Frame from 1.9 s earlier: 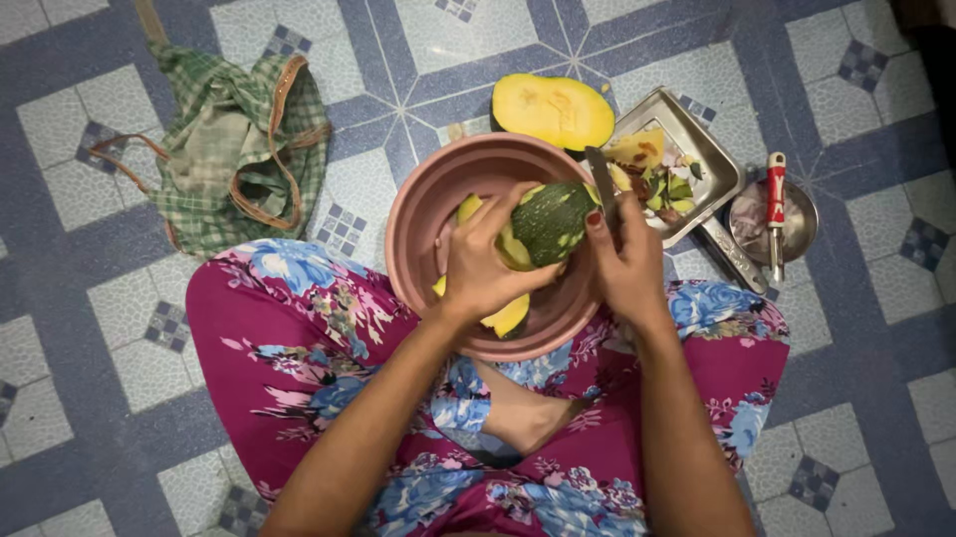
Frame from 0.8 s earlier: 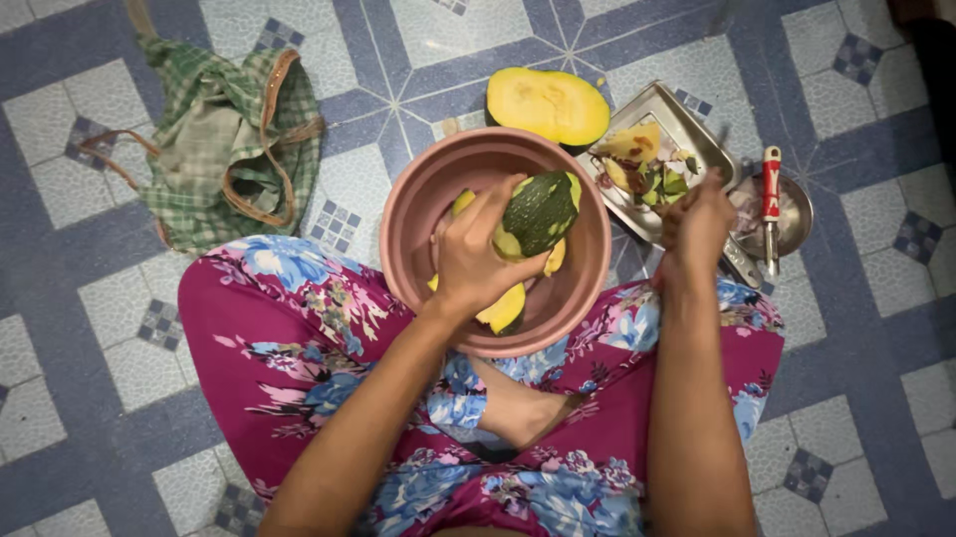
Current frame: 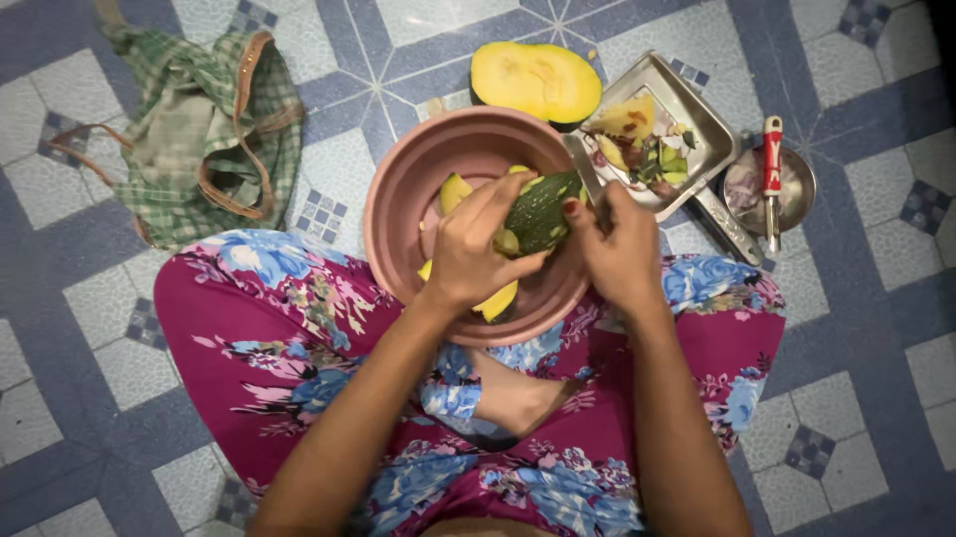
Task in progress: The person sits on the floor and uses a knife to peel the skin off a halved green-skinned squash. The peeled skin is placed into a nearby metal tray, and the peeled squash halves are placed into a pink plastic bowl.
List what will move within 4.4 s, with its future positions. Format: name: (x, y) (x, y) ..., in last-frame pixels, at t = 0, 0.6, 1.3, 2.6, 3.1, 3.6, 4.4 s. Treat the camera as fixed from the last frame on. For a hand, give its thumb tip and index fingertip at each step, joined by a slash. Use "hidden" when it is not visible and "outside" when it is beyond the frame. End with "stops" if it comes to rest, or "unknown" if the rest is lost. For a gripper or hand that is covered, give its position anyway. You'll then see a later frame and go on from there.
green-skinned squash half, partly peeled: (536, 213) (537, 213) (535, 213) (523, 198) (538, 213) stops
knife with red handle: (597, 198) (581, 204) (672, 213) (589, 212) (595, 195) (586, 201) (669, 201)
right hand: (567, 203)/(602, 223) (565, 199)/(568, 221) (717, 145)/(689, 190) (566, 211)/(576, 221) (563, 206)/(590, 203) (569, 202)/(571, 210) (710, 135)/(680, 170)

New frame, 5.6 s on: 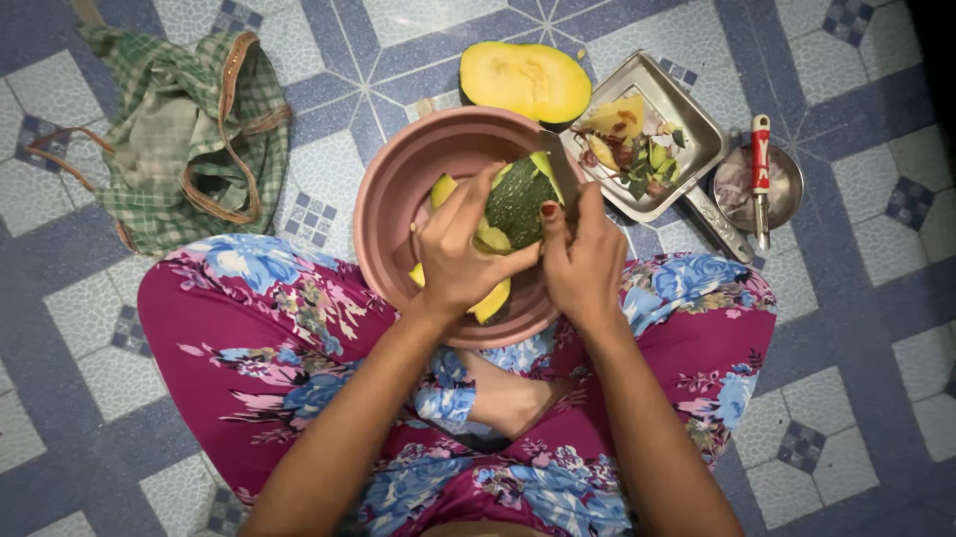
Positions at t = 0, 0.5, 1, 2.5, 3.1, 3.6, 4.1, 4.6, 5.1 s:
green-skinned squash half, partly peeled: (518, 201) (516, 202) (520, 203) (542, 232) (536, 233) (538, 229) (531, 226) (532, 218) (522, 209)
knife with red handle: (571, 195) (559, 198) (577, 191) (614, 243) (592, 206) (580, 213) (659, 183) (674, 174) (591, 202)
left hand: (539, 240)/(497, 162) (541, 236)/(493, 166) (537, 243)/(502, 164) (548, 272)/(525, 186) (548, 272)/(519, 193) (539, 264)/(521, 193) (535, 264)/(515, 186) (542, 260)/(511, 174) (539, 248)/(500, 175)
right hand: (545, 201)/(569, 199) (549, 198)/(546, 231) (564, 198)/(576, 219) (606, 210)/(601, 206) (560, 212)/(595, 229) (572, 206)/(569, 239) (645, 163)/(649, 202) (704, 136)/(674, 175) (577, 209)/(591, 216)

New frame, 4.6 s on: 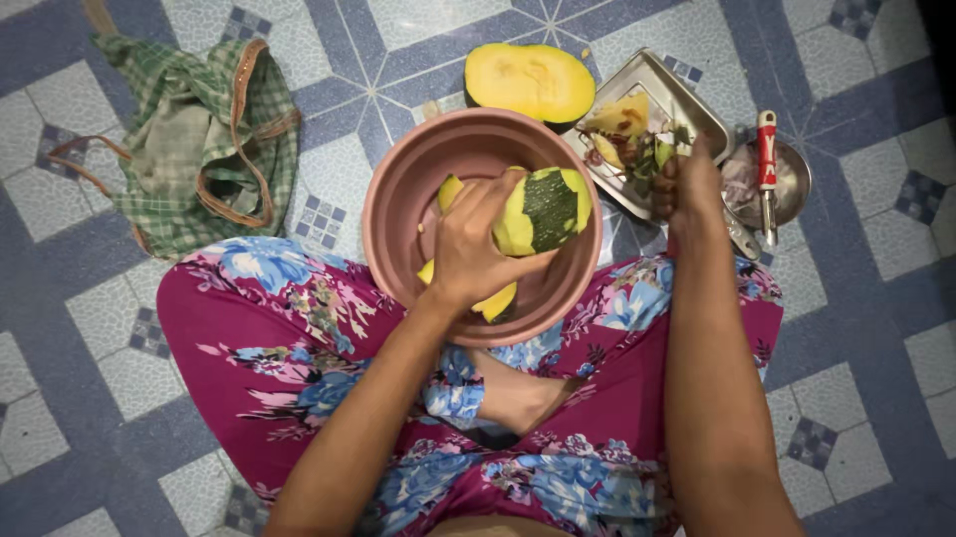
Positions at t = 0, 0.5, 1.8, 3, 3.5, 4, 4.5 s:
green-skinned squash half, partly peeled: (539, 212) (529, 203) (520, 194) (512, 185) stops
knife with red handle: (677, 170) (596, 197) (652, 166) (565, 185) (556, 201) (551, 203) (682, 163)
left hand: (549, 254)/(518, 168) (546, 242)/(508, 170) (533, 232)/(493, 160) (521, 222)/(483, 150) stops
right hand: (707, 132)/(677, 171) (582, 204)/(596, 211) (643, 151)/(643, 174) (510, 218)/(566, 202) (509, 219)/(556, 231) (539, 194)/(547, 232) (669, 139)/(674, 172)

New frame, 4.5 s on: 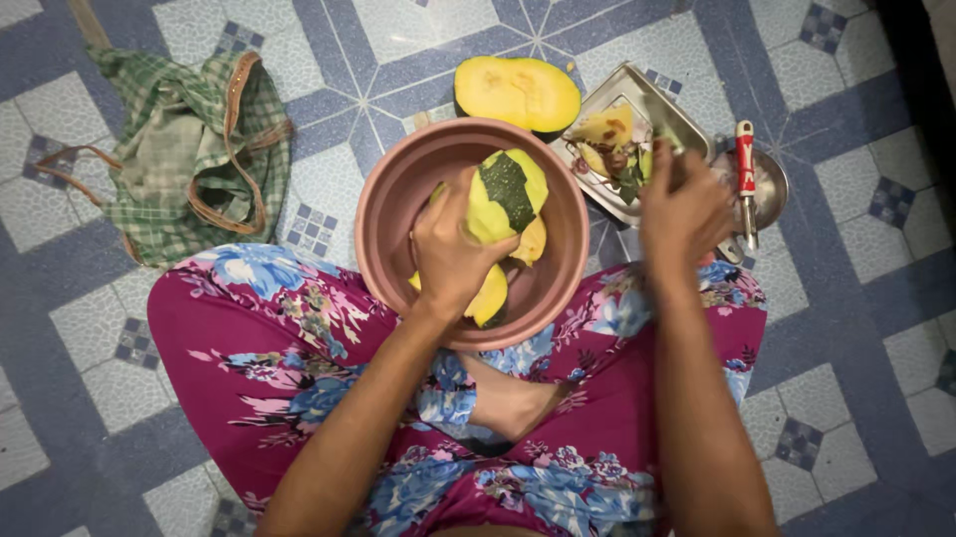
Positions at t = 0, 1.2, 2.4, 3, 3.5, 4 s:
green-skinned squash half, partly peeled: (505, 195) (492, 191) (496, 190) (501, 192) (496, 190) (488, 186)
knife with red handle: (672, 169) (527, 198) (681, 160) (533, 215) (520, 206) (519, 207)
left hand: (515, 234)/(476, 167) (499, 218)/(461, 162) (510, 232)/(464, 159) (507, 226)/(472, 164) (499, 216)/(461, 159) (501, 216)/(458, 156)
right hand: (659, 145)/(665, 177) (497, 212)/(529, 226) (659, 153)/(683, 163) (508, 226)/(538, 222) (504, 209)/(527, 225) (505, 197)/(523, 216)

